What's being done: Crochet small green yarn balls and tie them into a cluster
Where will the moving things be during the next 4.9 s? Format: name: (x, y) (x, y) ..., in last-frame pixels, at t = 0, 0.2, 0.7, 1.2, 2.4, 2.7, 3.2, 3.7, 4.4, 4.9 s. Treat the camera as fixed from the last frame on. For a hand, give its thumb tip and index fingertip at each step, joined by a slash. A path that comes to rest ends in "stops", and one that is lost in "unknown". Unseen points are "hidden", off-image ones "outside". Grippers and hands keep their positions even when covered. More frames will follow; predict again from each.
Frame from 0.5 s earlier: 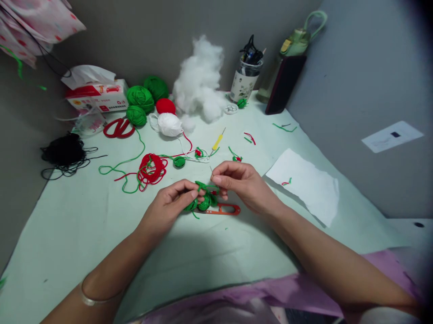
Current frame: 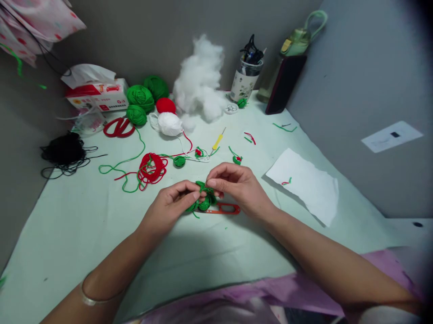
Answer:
green crocheted ball cluster: (202, 198) (201, 198) (198, 198) (194, 198) (201, 198) (198, 197) (202, 203) (205, 207) (205, 208) (206, 218)
left hand: (202, 192)/(202, 196) (203, 192)/(202, 196) (200, 188)/(200, 195) (202, 192)/(196, 200) (201, 192)/(195, 197) (203, 194)/(200, 201) (209, 201)/(202, 210) (207, 197)/(201, 208) (207, 199)/(201, 208) (207, 208)/(200, 217)
right hand: (206, 183)/(211, 183) (205, 184)/(210, 184) (206, 187)/(207, 191) (207, 185)/(204, 188) (197, 208)/(208, 211) (210, 180)/(207, 188) (210, 182)/(205, 191) (204, 194)/(202, 193) (216, 169)/(219, 174) (218, 171)/(222, 178)

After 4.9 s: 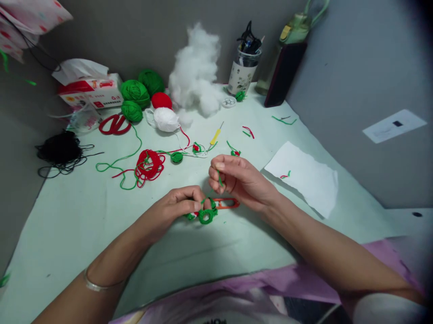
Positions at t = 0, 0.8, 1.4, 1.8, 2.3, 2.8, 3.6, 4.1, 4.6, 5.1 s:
green crocheted ball cluster: (204, 212) (200, 192) (207, 191) (205, 191) (206, 191) (207, 198) (198, 202) (200, 191) (198, 199) (196, 196)
metal yarn needle: (212, 173) (210, 176) (207, 175) (205, 175) (204, 175) (202, 178) hidden hidden (205, 159) (208, 159)
left hand: (204, 203)/(198, 212) (201, 189)/(197, 184) (197, 186)/(193, 183) (195, 184)/(194, 180) (195, 183)/(192, 178) (197, 184)/(195, 182) (196, 183)/(189, 188) (198, 185)/(192, 186) (199, 183)/(192, 188) (193, 178)/(187, 178)
right hand: (213, 165)/(218, 172) (215, 162)/(217, 166) (214, 159)/(218, 164) (214, 160)/(217, 165) (212, 162)/(216, 166) (205, 170)/(209, 173) (200, 189)/(198, 193) (198, 197)/(194, 203) (202, 171)/(206, 178) (210, 165)/(214, 171)

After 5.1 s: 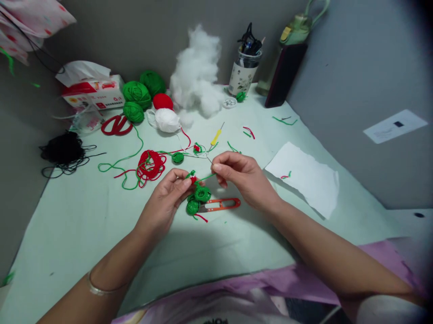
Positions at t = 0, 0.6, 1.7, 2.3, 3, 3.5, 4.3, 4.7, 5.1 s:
green crocheted ball cluster: (197, 196) (185, 198) (190, 198) (193, 202) (197, 215) (193, 210) (186, 198) (189, 202) (188, 201)
metal yarn needle: (209, 159) (204, 173) (201, 184) hidden hidden hidden (202, 182) (203, 186) hidden
left hand: (195, 178)/(188, 178) (190, 175)/(185, 177) (198, 184)/(190, 182) (204, 189)/(204, 189) (213, 201)/(209, 208) (210, 196)/(202, 206) (194, 184)/(192, 181) (198, 190)/(197, 187) (199, 187)/(194, 185)
right hand: (211, 166)/(215, 171) (208, 178)/(212, 183) (199, 188)/(203, 193) (204, 181)/(202, 183) (208, 170)/(216, 177) (216, 161)/(217, 164) (208, 185)/(202, 189) stops

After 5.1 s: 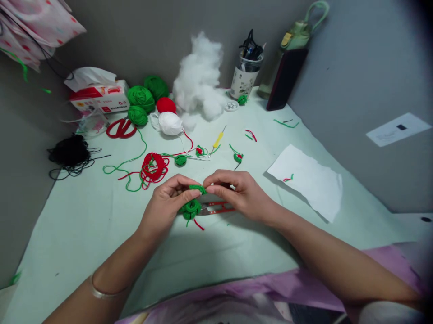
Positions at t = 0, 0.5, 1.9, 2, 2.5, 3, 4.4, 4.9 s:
green crocheted ball cluster: (191, 203) (194, 205) (194, 210) (194, 209) (194, 214) (190, 199) (187, 194) (180, 205)
orange thread snips: (217, 208) (217, 208) (217, 208) (217, 208) (217, 208) (209, 203) (222, 222) (216, 225)
metal yarn needle: hidden hidden (216, 169) (215, 170) (212, 173) (208, 176) (208, 176) hidden
left hand: (202, 190)/(197, 188) (204, 192)/(200, 190) (205, 193)/(202, 191) (206, 192)/(202, 191) (209, 199)/(207, 195) (195, 184)/(195, 178) (185, 176)/(185, 162) (175, 168)/(181, 162)
right hand: (208, 188)/(205, 193) (204, 189)/(209, 189) (216, 168)/(216, 174) (211, 180)/(210, 182) (212, 176)/(212, 182) (215, 205)/(211, 208) (209, 208)/(210, 215) (193, 206)/(189, 191)

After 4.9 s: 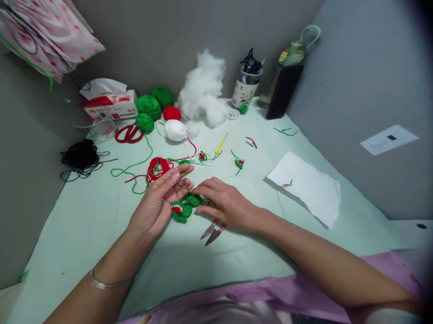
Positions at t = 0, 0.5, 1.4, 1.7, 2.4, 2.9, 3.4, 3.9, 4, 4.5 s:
metal yarn needle: hidden hidden hidden hidden (203, 175) (209, 169) (208, 183) (206, 184) (207, 187) (200, 191)
small green and red crocheted piece: (239, 163) (239, 163) (237, 160) (237, 162) (197, 197) (189, 187) (197, 183) stops
left hand: (181, 172)/(186, 167) (135, 153)/(132, 141) (176, 176)/(176, 163) (188, 183)/(192, 176) (197, 190)/(199, 196) (193, 181)/(194, 197) (199, 188)/(204, 187) (197, 189)/(204, 190) (195, 188)/(203, 186) (192, 191)/(203, 188)
right hand: (196, 208)/(192, 194) (221, 186)/(218, 193) (236, 165)/(231, 163) (243, 156)/(234, 156) (204, 190)/(203, 193) (212, 183)/(206, 186) (215, 176)/(217, 175) (211, 179)/(214, 181) (211, 180)/(212, 183) (200, 193)/(203, 199)

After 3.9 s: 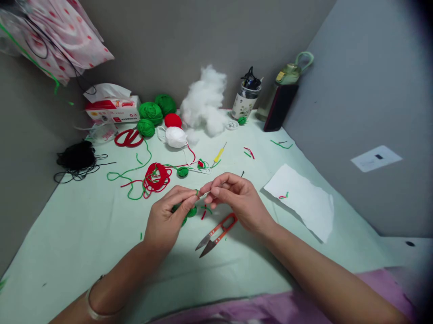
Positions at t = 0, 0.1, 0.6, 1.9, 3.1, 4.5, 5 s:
metal yarn needle: (205, 193) (205, 197) (199, 201) (199, 203) (200, 201) hidden hidden
left hand: (195, 198)/(202, 199) (193, 197)/(201, 195) (190, 200)/(202, 197) (191, 200)/(200, 195) (191, 200)/(201, 192) (196, 201)/(210, 189) (196, 202)/(208, 192)
right hand: (210, 189)/(212, 191) (209, 190)/(211, 193) (199, 203)/(200, 208) (199, 205)/(203, 213) (200, 202)/(204, 212) (202, 194)/(205, 203) (202, 195)/(207, 204)

